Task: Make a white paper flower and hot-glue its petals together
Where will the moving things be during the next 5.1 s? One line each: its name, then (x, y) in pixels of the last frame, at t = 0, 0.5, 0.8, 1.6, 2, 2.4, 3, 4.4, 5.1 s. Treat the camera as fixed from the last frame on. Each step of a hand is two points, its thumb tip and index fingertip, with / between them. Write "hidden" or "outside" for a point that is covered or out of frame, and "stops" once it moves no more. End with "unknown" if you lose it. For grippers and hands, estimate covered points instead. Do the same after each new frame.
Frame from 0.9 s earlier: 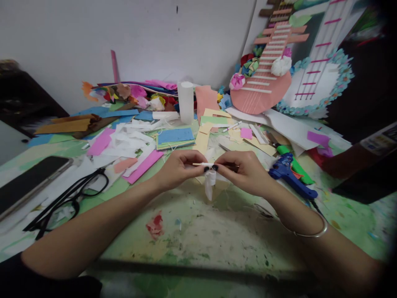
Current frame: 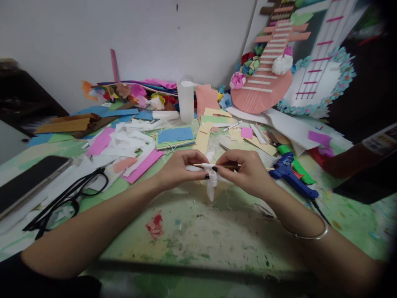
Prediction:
white paper flower: (211, 176) (211, 177) (211, 177) (212, 173) (212, 172) (213, 174) (213, 175) (214, 169) (214, 169)
thin wooden stick: (234, 166) (234, 167) (234, 168) (235, 168) (235, 169) (235, 168) (234, 169) (229, 161) (229, 160)
left hand: (213, 176)/(209, 167) (211, 176)/(209, 167) (211, 167)/(209, 168) (211, 172)/(206, 168) (211, 173)/(200, 172) (212, 176)/(202, 165) (211, 174)/(211, 167) (209, 168)/(208, 162) (207, 168)/(210, 165)

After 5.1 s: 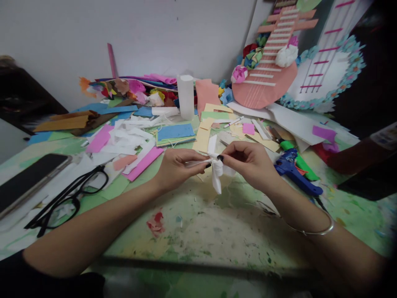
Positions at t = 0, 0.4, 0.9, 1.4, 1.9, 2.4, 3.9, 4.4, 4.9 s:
white paper flower: (215, 166) (216, 166) (216, 166) (216, 165) (216, 165) (216, 165) (220, 168) (222, 174) (215, 175)
thin wooden stick: (231, 156) (231, 156) (231, 157) (231, 156) (231, 156) (231, 156) (247, 159) (244, 158) (238, 161)
left hand: (208, 165)/(210, 162) (208, 165)/(210, 161) (208, 165)/(211, 162) (208, 165)/(210, 162) (208, 166)/(210, 163) (208, 165)/(210, 164) (212, 167)/(212, 162) (210, 169)/(212, 167) (203, 161)/(208, 153)
right hand: (220, 157)/(220, 160) (221, 157)/(221, 160) (221, 157)/(221, 160) (222, 157)/(222, 160) (222, 157)/(221, 160) (222, 157)/(221, 160) (225, 154)/(221, 151) (224, 155)/(230, 156) (217, 160)/(227, 162)

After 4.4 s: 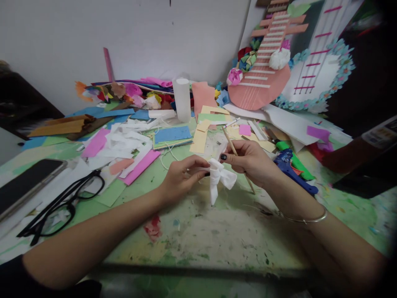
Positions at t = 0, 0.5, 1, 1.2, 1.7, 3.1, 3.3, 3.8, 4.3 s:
white paper flower: (218, 176) (211, 177) (211, 178) (210, 178) (207, 179) (206, 183) (206, 183) (207, 184) (209, 182)
thin wooden stick: (239, 160) (234, 162) (226, 164) (226, 164) (233, 163) (242, 165) (249, 167) stops
left hand: (207, 171)/(209, 169) (199, 163)/(204, 155) (209, 176)/(209, 166) (208, 168)/(206, 166) (207, 164)/(210, 163) (200, 152)/(205, 164) (205, 158)/(207, 169) (208, 163)/(210, 165) (208, 160)/(214, 164)
right hand: (219, 157)/(225, 158) (213, 162)/(223, 163) (209, 168)/(219, 170) (208, 168)/(217, 169) (222, 160)/(207, 152) (215, 165)/(202, 162) (218, 167)/(204, 163) (214, 165)/(218, 171) (213, 165)/(220, 170)

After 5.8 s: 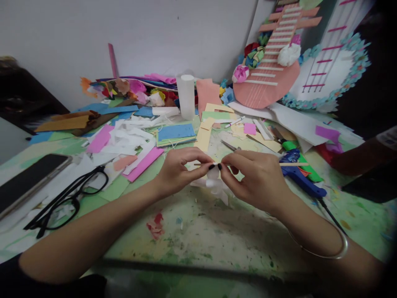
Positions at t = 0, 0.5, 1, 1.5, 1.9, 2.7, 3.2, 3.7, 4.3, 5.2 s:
white paper flower: (215, 182) (215, 182) (216, 178) (215, 177) (214, 176) (214, 174) (217, 176) (217, 176) (216, 173) (214, 170)
thin wooden stick: (251, 164) (250, 163) (246, 162) (244, 163) (245, 162) (243, 162) (245, 161) (243, 162) (241, 163) (238, 163)
right hand: (223, 165)/(225, 170) (225, 164)/(222, 169) (221, 165)/(222, 169) (219, 166)/(221, 172) (221, 165)/(219, 168) (224, 162)/(213, 161) (225, 162)/(214, 161) (222, 162)/(211, 162) (223, 165)/(211, 167) (222, 163)/(211, 161)

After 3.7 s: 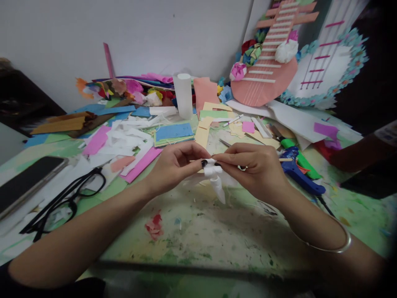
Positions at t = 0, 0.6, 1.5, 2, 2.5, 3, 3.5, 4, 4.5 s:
thin wooden stick: (241, 161) (238, 162) (235, 162) (236, 160) (236, 160) (234, 160) (232, 163) stops
left hand: (209, 162)/(211, 159) (211, 166)/(213, 162) (213, 171)/(211, 157) (210, 169)/(216, 167) (212, 173)/(212, 147) (212, 165)/(212, 157) (213, 167)/(211, 163) (214, 168)/(211, 165) (200, 155)/(207, 162)
right hand: (219, 161)/(208, 161) (221, 164)/(208, 166) (219, 162)/(209, 160) (220, 160)/(212, 158) (221, 160)/(211, 159) (228, 161)/(209, 157) (228, 164)/(209, 162) (230, 164)/(210, 163) (228, 161)/(210, 162)

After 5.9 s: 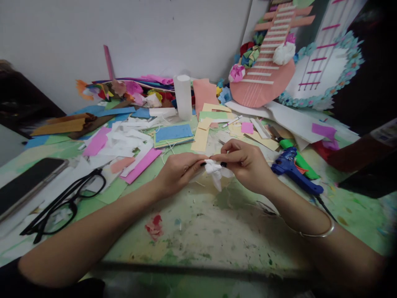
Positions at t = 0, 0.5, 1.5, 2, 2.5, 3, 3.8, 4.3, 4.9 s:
white paper flower: (215, 170) (215, 170) (215, 171) (215, 171) (215, 170) (208, 168) (195, 157) (202, 162) (205, 165)
left hand: (203, 163)/(211, 162) (203, 165)/(213, 162) (203, 166)/(213, 163) (203, 166)/(212, 162) (205, 167)/(213, 162) (209, 168)/(210, 162) (203, 158)/(198, 149) (211, 168)/(204, 157) (214, 176)/(208, 158)
right hand: (223, 160)/(208, 160) (222, 159)/(208, 159) (224, 160)/(209, 159) (226, 160)/(212, 160) (226, 158)/(210, 162) (225, 157)/(216, 157) (225, 155)/(217, 144) (230, 153)/(215, 139) (229, 151)/(215, 140)

